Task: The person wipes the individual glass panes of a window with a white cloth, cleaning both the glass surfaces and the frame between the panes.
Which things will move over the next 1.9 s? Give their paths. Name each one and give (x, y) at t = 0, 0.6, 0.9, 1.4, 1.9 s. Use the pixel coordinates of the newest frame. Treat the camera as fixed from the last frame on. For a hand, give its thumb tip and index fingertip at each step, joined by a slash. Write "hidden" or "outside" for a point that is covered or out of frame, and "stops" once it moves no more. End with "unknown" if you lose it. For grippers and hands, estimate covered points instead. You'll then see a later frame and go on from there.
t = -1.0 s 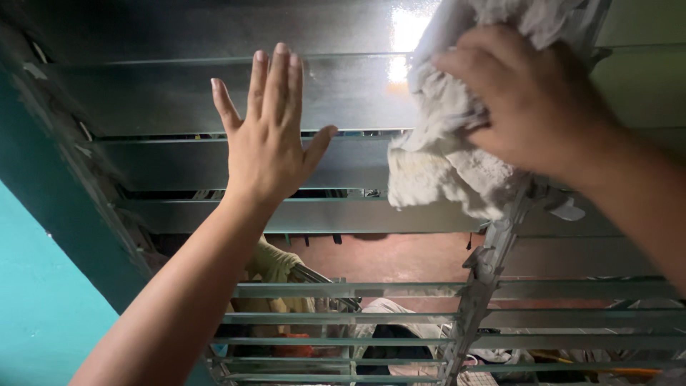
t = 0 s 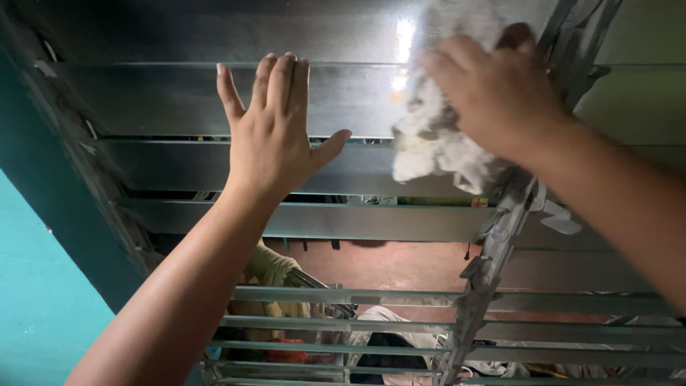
white cloth: (448, 113) (399, 114) (448, 120) (468, 122) (462, 132)
right hand: (443, 79)/(424, 58) (415, 75)/(389, 58) (451, 78)/(425, 52) (488, 92)/(476, 63) (481, 100)/(469, 70)

